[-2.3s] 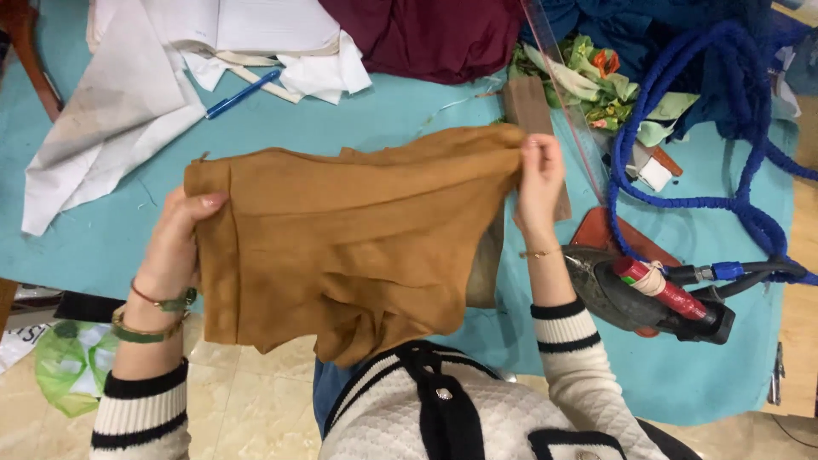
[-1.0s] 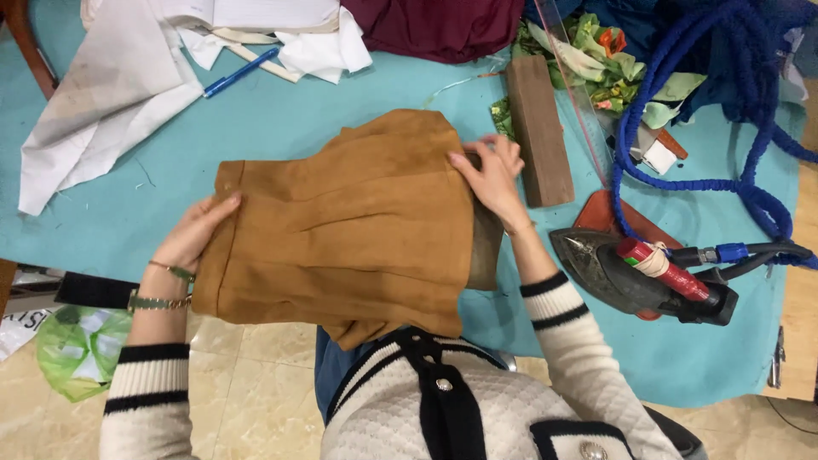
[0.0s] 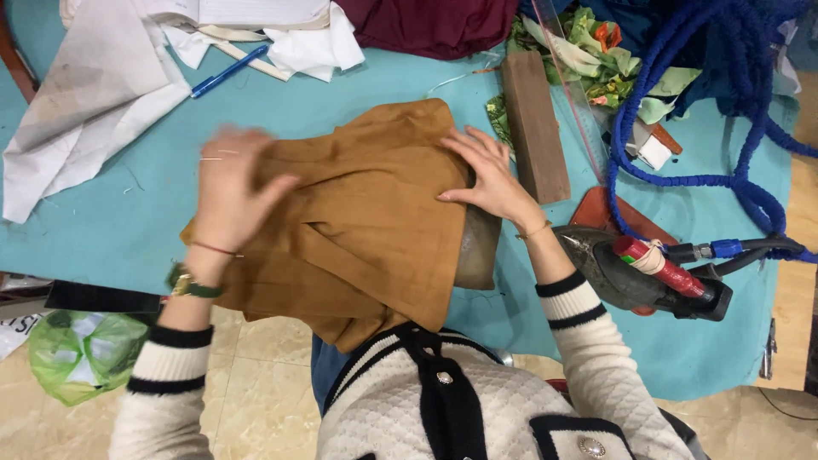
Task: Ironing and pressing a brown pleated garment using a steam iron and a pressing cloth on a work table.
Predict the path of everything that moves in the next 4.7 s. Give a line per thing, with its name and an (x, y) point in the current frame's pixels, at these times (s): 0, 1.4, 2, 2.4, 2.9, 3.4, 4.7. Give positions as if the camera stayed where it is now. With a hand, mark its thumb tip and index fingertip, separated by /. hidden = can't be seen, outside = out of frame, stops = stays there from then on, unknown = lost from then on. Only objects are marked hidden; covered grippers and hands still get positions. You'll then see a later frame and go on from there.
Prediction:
brown pleated garment: (339, 224) (338, 225) (353, 231) (358, 229) (355, 228) (347, 231) (354, 223)
left hand: (297, 177)/(274, 140) (405, 286)/(408, 279) (193, 208)/(202, 208) (219, 216)/(225, 207) (232, 194)/(240, 190) (200, 193)/(214, 195) (290, 191)/(258, 159)
right hand: (439, 202)/(440, 141) (460, 182)/(438, 170) (492, 195)/(478, 176) (431, 190)/(433, 163) (435, 189)/(435, 170) (432, 190)/(430, 171) (458, 214)/(468, 155)

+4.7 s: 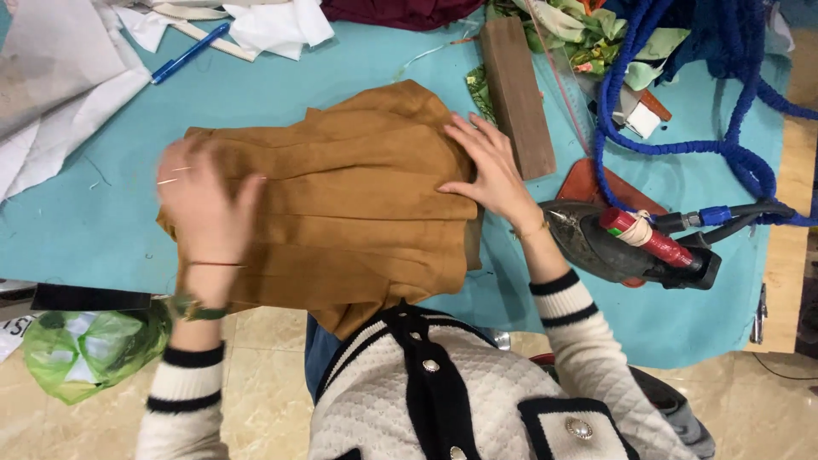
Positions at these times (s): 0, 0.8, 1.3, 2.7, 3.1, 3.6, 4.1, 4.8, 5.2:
left hand: (260, 177)/(220, 144) (326, 161)/(331, 155) (297, 167)/(302, 157) (342, 198)/(345, 164) (429, 193)/(437, 150) (388, 181)/(406, 165) (384, 184)/(405, 164) (375, 211)/(372, 163) (395, 298)/(402, 267)
right hand: (439, 192)/(445, 129) (449, 145)/(444, 141) (472, 155)/(454, 144) (442, 187)/(445, 174) (446, 186)/(446, 177) (435, 168)/(432, 143) (456, 160)/(441, 153) (416, 169)/(422, 126) (427, 189)/(430, 143)

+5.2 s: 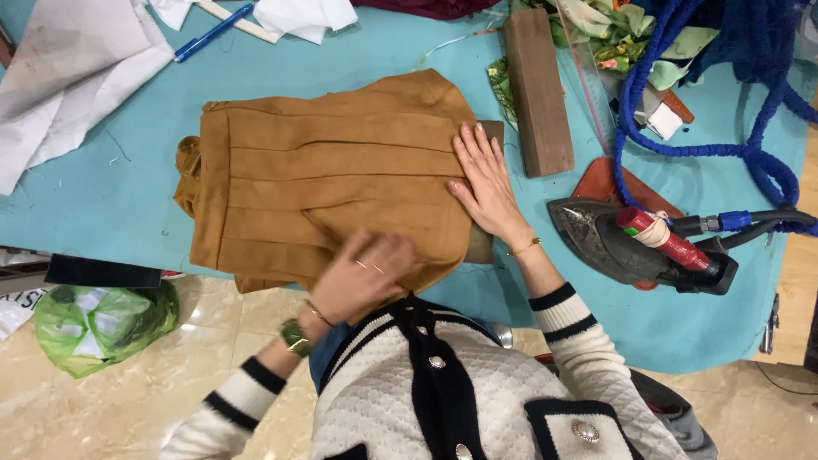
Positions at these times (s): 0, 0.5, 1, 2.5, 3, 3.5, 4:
left hand: (409, 291)/(418, 260) (429, 260)/(424, 259) (456, 231)/(439, 223) (449, 273)/(455, 234) (453, 222)/(464, 213) (349, 208)/(358, 184) (320, 224)/(327, 217)
right hand: (446, 183)/(453, 137) (449, 246)/(455, 150) (454, 222)/(456, 150) (461, 193)/(464, 182) (462, 191)/(462, 181) (467, 191)/(463, 184) (478, 196)/(461, 190)

